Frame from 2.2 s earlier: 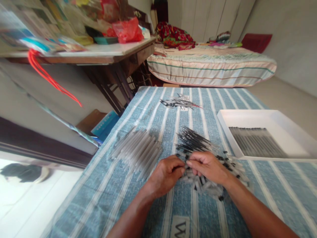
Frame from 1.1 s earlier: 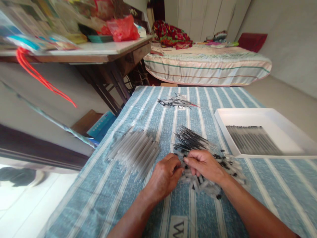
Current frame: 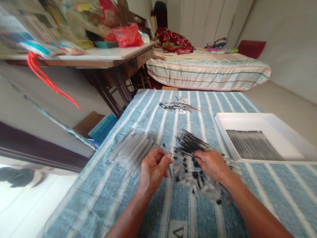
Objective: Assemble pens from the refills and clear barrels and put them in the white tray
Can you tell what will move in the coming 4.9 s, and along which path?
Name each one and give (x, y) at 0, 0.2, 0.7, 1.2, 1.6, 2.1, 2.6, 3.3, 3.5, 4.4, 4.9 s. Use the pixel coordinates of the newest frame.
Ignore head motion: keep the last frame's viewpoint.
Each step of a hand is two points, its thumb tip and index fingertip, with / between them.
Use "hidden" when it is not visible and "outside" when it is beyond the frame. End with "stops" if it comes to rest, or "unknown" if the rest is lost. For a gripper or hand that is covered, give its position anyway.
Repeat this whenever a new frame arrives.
clear pen barrel with black end: (167, 161) (166, 160) (164, 158) (163, 158) (162, 158) (158, 156) (158, 155) (161, 155) (162, 156) (168, 156) (217, 126)
left hand: (171, 154)/(167, 157) (170, 153)/(168, 155) (167, 152)/(167, 155) (166, 151)/(165, 155) (165, 152)/(165, 154) (160, 149)/(160, 151) (158, 149)/(158, 151) (155, 148)/(154, 150) (157, 149)/(157, 151) (165, 149)/(164, 153) (177, 153)/(176, 154)
right hand: (197, 157)/(197, 161) (198, 157)/(196, 160) (192, 164)/(192, 168) (185, 170)/(184, 171) (183, 171)/(182, 174) (187, 176)/(183, 175) (184, 169)/(181, 168) (182, 169)/(185, 167) (181, 169)/(184, 166) (181, 163)/(181, 168) (222, 136)/(220, 139)

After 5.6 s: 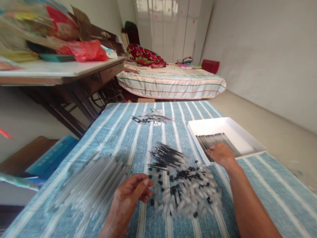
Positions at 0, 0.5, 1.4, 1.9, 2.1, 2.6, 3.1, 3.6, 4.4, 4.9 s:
clear pen barrel: hidden hidden hidden (121, 181) (122, 181) (135, 182) (137, 182) (142, 186) (135, 183) (143, 187)
left hand: (151, 181)/(150, 181) (150, 185)/(150, 186) (129, 190)/(129, 194) (128, 193)/(129, 196) (129, 194)/(129, 199) (137, 184)/(139, 187) (139, 185)/(145, 180) (143, 190)/(151, 186) (139, 186)/(142, 175) (145, 191)/(151, 179)
right hand: (208, 150)/(209, 156) (209, 152)/(212, 157) (170, 174)/(173, 180) (169, 179)/(171, 179) (169, 180)/(170, 181) (170, 172)/(169, 173) (172, 171)/(171, 171) (173, 171)/(172, 172) (164, 177)/(162, 178) (164, 182)/(165, 185)

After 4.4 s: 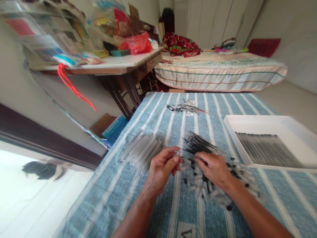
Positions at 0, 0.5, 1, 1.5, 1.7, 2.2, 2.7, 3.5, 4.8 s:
clear pen barrel: (175, 155) (182, 160) (187, 166) (188, 168) (188, 169) (189, 169) (189, 169) (189, 167) (184, 165)
small black end plug: hidden hidden (195, 161) (193, 165) (192, 166) (192, 167) hidden hidden hidden
left hand: (179, 158)/(181, 151) (184, 164)/(187, 156) (189, 170)/(194, 166) (190, 173)/(196, 173) (189, 175)/(196, 174) (189, 176)/(193, 174) (189, 175)/(193, 174) (189, 173)/(191, 173) (185, 173)/(185, 176)
right hand: (198, 158)/(195, 159) (195, 163)/(195, 166) (196, 165)/(196, 163) (195, 168)/(195, 169) (195, 170)/(195, 172) (194, 170)/(196, 175) (192, 167)/(198, 175) (192, 166)/(197, 172) (193, 163)/(201, 173)

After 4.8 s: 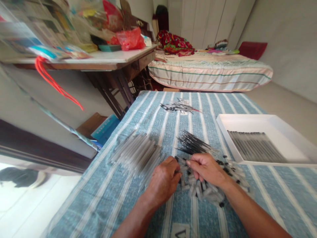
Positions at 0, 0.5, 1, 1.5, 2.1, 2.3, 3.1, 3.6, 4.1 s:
clear pen barrel: (178, 165) (172, 160) (160, 155) (155, 153) (163, 155) (163, 157) (208, 136) (238, 139) (236, 140)
left hand: (179, 174)/(178, 176) (174, 162)/(169, 165) (164, 151)/(161, 153) (157, 149)/(155, 150) (164, 151)/(163, 155) (165, 152)/(164, 155) (181, 156)/(179, 152) (183, 159)/(181, 158) (183, 161)/(181, 160)
right hand: (187, 163)/(195, 173) (187, 160)/(188, 162) (185, 162)/(185, 164) (181, 172)/(181, 175) (180, 171)/(179, 176) (180, 170)/(180, 176) (216, 143)/(215, 149) (241, 143)/(241, 147) (240, 143)/(240, 147)

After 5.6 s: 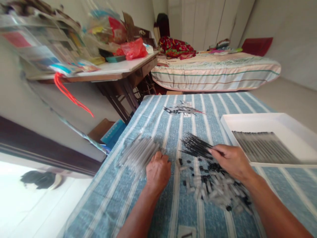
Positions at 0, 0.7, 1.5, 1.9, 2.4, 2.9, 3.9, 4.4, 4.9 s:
clear pen barrel: (161, 153) (171, 161) (173, 161) (173, 162) (173, 161) (178, 165) (173, 160) (180, 167) (182, 168)
black pen refill: (209, 148) (189, 154) (188, 159) (188, 159) (189, 158) (189, 159) hidden hidden hidden
left hand: (168, 162)/(167, 164) (174, 159)/(174, 160) (177, 164)/(179, 164) (176, 163)/(179, 163) (175, 164)/(178, 161) (179, 171)/(183, 171) (176, 163)/(177, 159) (184, 172)/(187, 169) (185, 173)/(189, 172)
right hand: (211, 150)/(214, 157) (197, 158)/(196, 161) (199, 162)/(199, 162) (199, 161)/(197, 161) (202, 157)/(200, 158) (201, 155)/(199, 157) (191, 163)/(190, 165) (191, 168)/(191, 166) (190, 169)/(187, 169)

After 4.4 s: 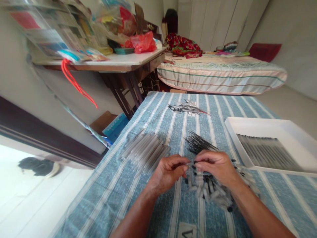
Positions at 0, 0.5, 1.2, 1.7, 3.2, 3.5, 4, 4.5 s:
left hand: (189, 169)/(193, 166) (190, 170)/(194, 170) (189, 171)/(192, 174) (191, 173)/(192, 176) (191, 175)/(190, 175) (190, 175)/(189, 175) (189, 168)/(189, 170) (187, 166)/(186, 170)
right hand: (197, 166)/(196, 164) (195, 167)/(192, 167) (192, 168)/(190, 168) (193, 169)/(193, 172) (191, 166)/(199, 177) (192, 166)/(198, 176) (192, 161)/(196, 168) (198, 153)/(204, 164)

